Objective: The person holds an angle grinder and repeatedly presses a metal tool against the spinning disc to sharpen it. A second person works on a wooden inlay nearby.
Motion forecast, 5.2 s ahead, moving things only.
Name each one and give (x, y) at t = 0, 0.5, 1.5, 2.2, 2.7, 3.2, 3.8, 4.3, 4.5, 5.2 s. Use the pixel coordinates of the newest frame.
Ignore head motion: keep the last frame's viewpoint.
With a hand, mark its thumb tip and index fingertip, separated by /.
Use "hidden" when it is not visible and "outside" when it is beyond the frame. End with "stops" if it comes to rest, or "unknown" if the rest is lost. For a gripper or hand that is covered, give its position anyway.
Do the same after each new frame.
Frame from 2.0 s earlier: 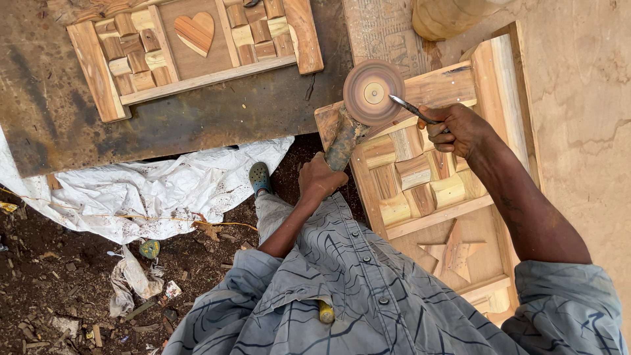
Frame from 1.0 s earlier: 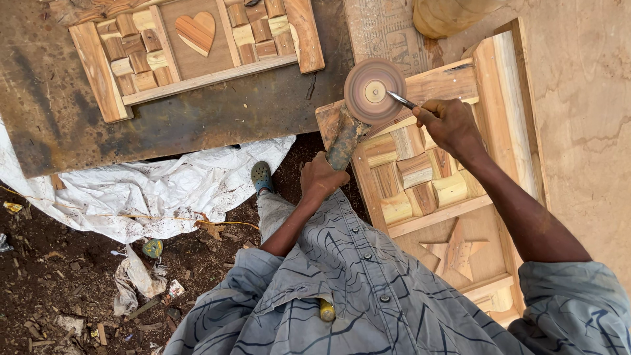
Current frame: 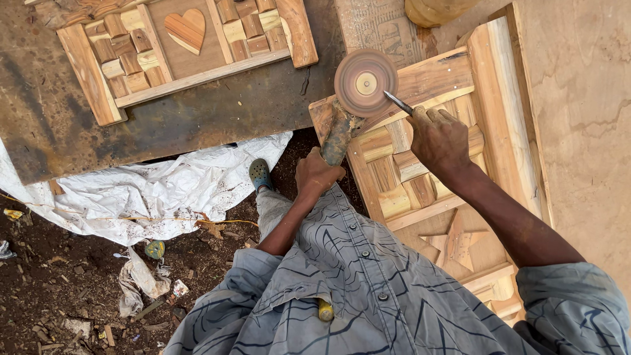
right hand: (415, 123)/(414, 119) (416, 122)/(417, 113) (407, 108)/(411, 123) (410, 101)/(407, 125) (411, 106)/(412, 124) (418, 105)/(420, 126) (411, 108)/(418, 117) (416, 120)/(410, 114) (415, 121)/(410, 113) (404, 123)/(413, 110)

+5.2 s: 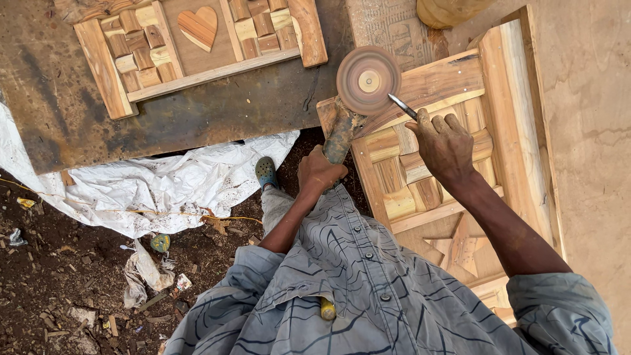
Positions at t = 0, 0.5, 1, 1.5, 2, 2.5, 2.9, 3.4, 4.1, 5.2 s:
angle grinder with sanding disc: (353, 106) (356, 104) (369, 107) (371, 104) (369, 105) (367, 104) (367, 103) stops
slim metal chisel: (409, 111) (411, 110) (421, 116) (425, 110) (419, 111) (418, 110) (422, 105) stops
right hand: (412, 124)/(422, 111) (412, 121)/(420, 113) (420, 127)/(429, 118) (426, 122)/(437, 112) (421, 122)/(428, 112) (419, 120)/(428, 111) (420, 115)/(433, 120) (423, 104)/(427, 118) (431, 102)/(426, 125) (429, 103)/(428, 123)

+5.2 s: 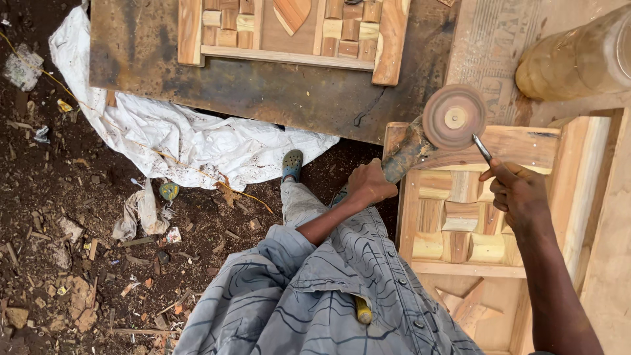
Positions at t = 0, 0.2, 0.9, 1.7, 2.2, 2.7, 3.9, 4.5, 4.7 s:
angle grinder with sanding disc: (429, 136) (431, 127) (439, 127) (441, 128) (441, 128) (443, 130) (415, 138) stops
slim metal chisel: (487, 156) (487, 148) (501, 146) (501, 149) (499, 148) (504, 156) (468, 156) stops
left hand: (389, 190)/(378, 174) (404, 181)/(377, 172) (410, 183)/(384, 176) (419, 181)/(385, 184) (414, 182)/(385, 182) (411, 187)/(387, 180) (380, 191)/(369, 174) stops
right hand: (494, 160)/(485, 177) (493, 156)/(483, 171) (500, 155)/(504, 163) (500, 164)/(507, 171) (507, 163)/(513, 161) (503, 168)/(512, 164) (464, 168)/(475, 156) (471, 171)/(474, 159) (473, 172)/(475, 159)

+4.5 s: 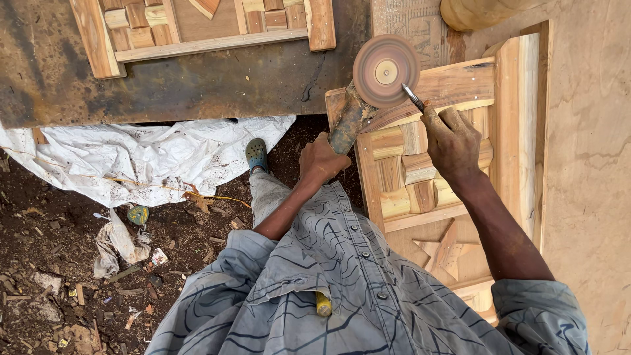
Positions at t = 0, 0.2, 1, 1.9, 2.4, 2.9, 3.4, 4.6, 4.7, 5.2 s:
right hand: (423, 119)/(424, 105) (426, 120)/(424, 106) (427, 109)/(434, 105) (439, 98)/(430, 121) (428, 102)/(425, 122) (422, 101)/(424, 114) (421, 106)/(425, 117) (422, 105)/(421, 121) (422, 106)/(420, 125) (424, 109)/(421, 131)

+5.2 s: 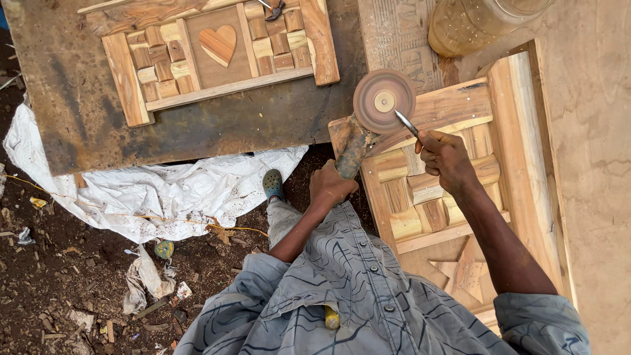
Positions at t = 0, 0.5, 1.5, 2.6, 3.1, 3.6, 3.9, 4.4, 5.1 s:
slim metal chisel: (413, 130) (414, 139) (418, 132) (417, 134) (422, 135) (424, 138) (425, 137) (427, 138) (425, 130)
right hand: (423, 136)/(422, 156) (416, 142)/(423, 150) (425, 144)/(431, 140) (423, 139)/(427, 149) (433, 130)/(432, 152) (434, 133)/(433, 151) (437, 134)/(441, 150) (438, 135)/(449, 149) (430, 132)/(437, 152)

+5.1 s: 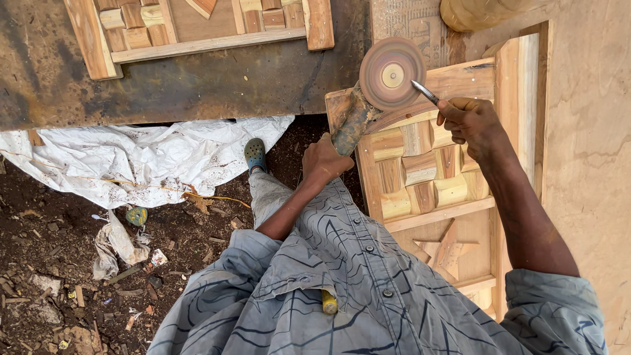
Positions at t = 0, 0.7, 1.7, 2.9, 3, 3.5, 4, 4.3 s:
right hand: (439, 101)/(443, 123) (429, 107)/(441, 117) (438, 106)/(442, 106) (446, 117)/(444, 102) (445, 120)/(443, 102) (447, 124)/(437, 104) (437, 123)/(432, 107) (427, 120)/(433, 112)

